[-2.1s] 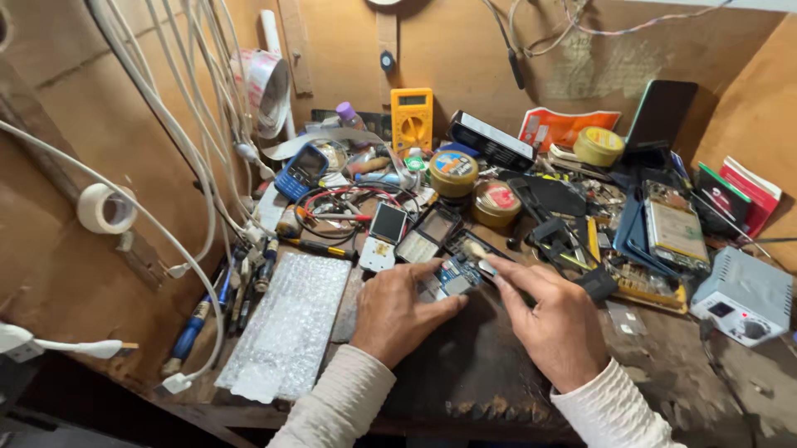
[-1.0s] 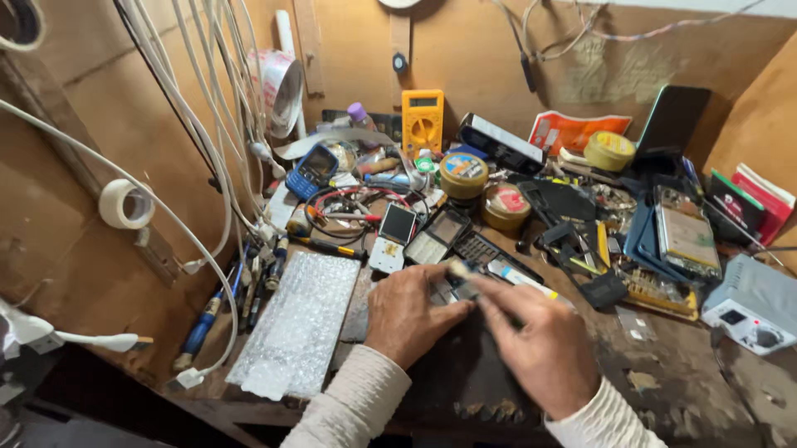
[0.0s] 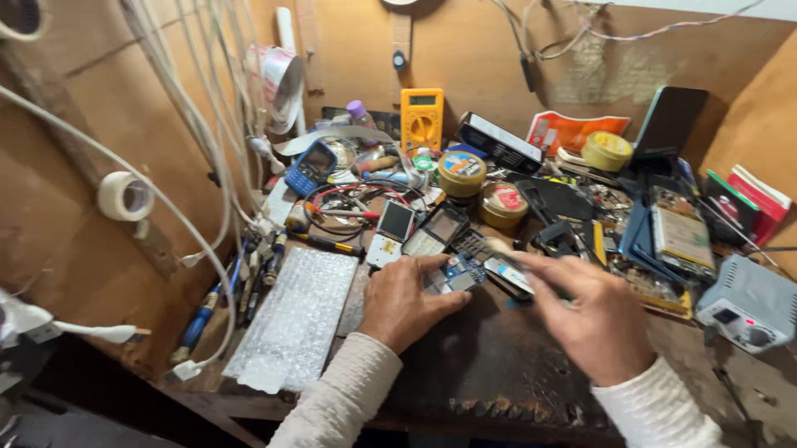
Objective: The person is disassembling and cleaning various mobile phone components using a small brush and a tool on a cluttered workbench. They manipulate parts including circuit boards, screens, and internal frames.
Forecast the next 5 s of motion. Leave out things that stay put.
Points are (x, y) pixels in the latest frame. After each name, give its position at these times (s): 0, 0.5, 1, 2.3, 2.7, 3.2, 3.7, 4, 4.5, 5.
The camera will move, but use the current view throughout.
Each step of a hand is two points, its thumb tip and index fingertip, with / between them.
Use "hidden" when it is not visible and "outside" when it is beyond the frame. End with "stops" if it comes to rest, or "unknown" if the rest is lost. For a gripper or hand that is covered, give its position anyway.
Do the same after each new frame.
toothbrush with green and white handle: (517, 259) (508, 276) (496, 281) (492, 289) (510, 273) (511, 273) (516, 276) (510, 281) (514, 273) (504, 269)
right hand: (521, 282)/(509, 255) (517, 294)/(510, 267) (510, 300)/(508, 280) (505, 296)/(505, 276) (514, 293)/(512, 274) (515, 294)/(514, 275) (518, 293)/(517, 274) (511, 306)/(510, 284) (514, 295)/(516, 277) (504, 291)/(505, 274)

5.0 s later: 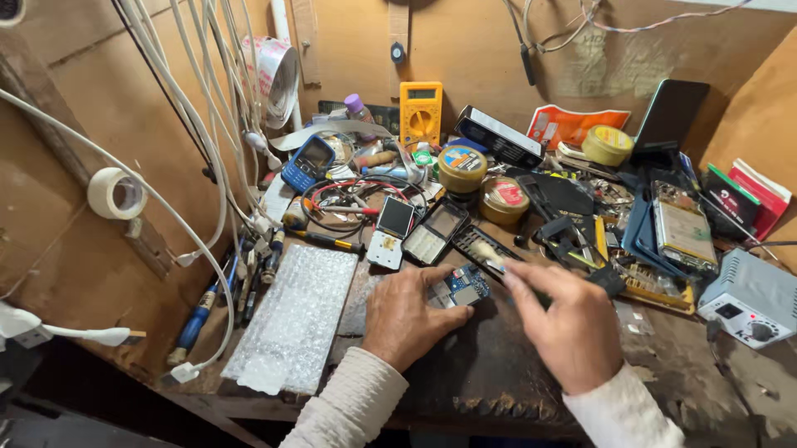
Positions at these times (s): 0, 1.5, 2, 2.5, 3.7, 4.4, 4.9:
phone circuit board with screen and white keypad: (457, 289) (462, 287) (463, 287) (465, 291) (445, 275) (461, 282) (457, 284)
toothbrush with green and white handle: (507, 269) (523, 286) (510, 284) (519, 294) (541, 249) (526, 246) (526, 248)
left hand: (469, 315)/(450, 273) (474, 311)/(449, 270) (478, 311)/(455, 273) (477, 313)/(452, 273) (448, 250)/(468, 273) (445, 248)/(483, 284) (454, 277)/(467, 259)
right hand: (507, 291)/(508, 274) (533, 301)/(527, 285) (526, 293)/(514, 287) (537, 312)/(524, 305) (520, 272)/(513, 272) (490, 270)/(487, 268) (528, 264)/(516, 264)

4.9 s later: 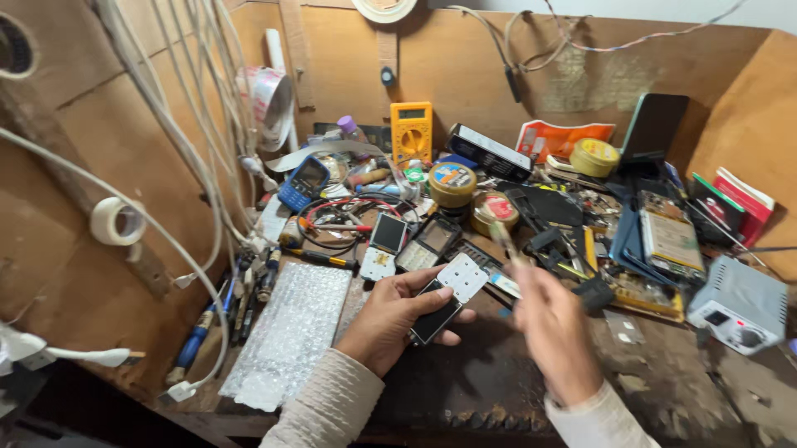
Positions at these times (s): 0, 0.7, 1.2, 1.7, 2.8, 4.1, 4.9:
toothbrush with green and white handle: (514, 259) (529, 299) (467, 304) (509, 268) (507, 293) (503, 292) (476, 310)
left hand: (445, 290)/(459, 272) (448, 292)/(463, 275) (452, 296)/(467, 281) (447, 294)/(462, 274) (443, 301)/(462, 277) (446, 304)/(466, 279) (452, 307)/(471, 285)
right hand: (517, 275)/(506, 275) (534, 318)/(529, 287) (486, 311)/(481, 286) (510, 294)/(508, 262) (512, 308)/(506, 278) (513, 302)/(507, 268) (487, 317)/(478, 286)

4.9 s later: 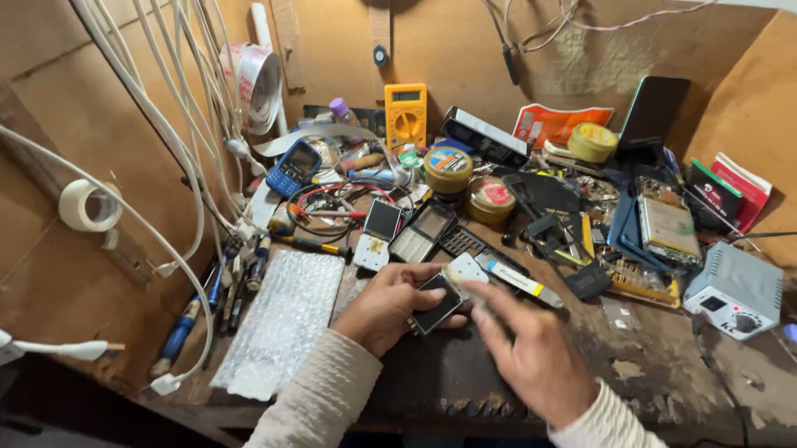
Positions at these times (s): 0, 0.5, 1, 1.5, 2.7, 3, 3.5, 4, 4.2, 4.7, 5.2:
toothbrush with green and white handle: (471, 296) (500, 273) (468, 295) (511, 267) (503, 277) (557, 292) (525, 243) (510, 240) (507, 239) (508, 246) (514, 256)
right hand: (482, 304)/(473, 272) (500, 287)/(494, 255) (485, 321)/(469, 287) (514, 276)/(503, 240) (510, 296)/(499, 259) (562, 304)/(550, 273) (494, 270)/(503, 263) (477, 264)/(482, 260) (474, 261)/(479, 261) (471, 280)/(481, 265) (476, 297)/(493, 268)

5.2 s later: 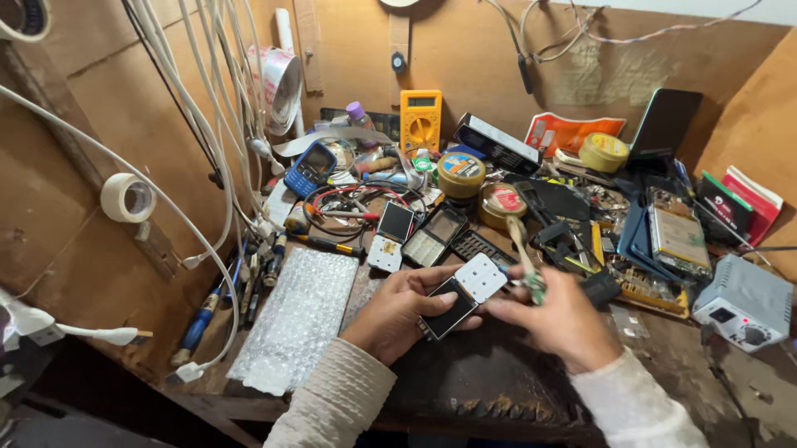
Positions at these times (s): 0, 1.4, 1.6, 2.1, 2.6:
toothbrush with green and white handle: (528, 265) (556, 267) (533, 276) (530, 272) (522, 285)
left hand: (455, 298)/(475, 272) (471, 308)/(465, 261) (465, 310)/(446, 244) (464, 312)/(436, 243) (461, 310)/(438, 245)
right hand: (490, 304)/(505, 276) (584, 266)/(546, 275) (532, 289)/(535, 292) (532, 281)/(525, 264) (528, 298)/(523, 278)

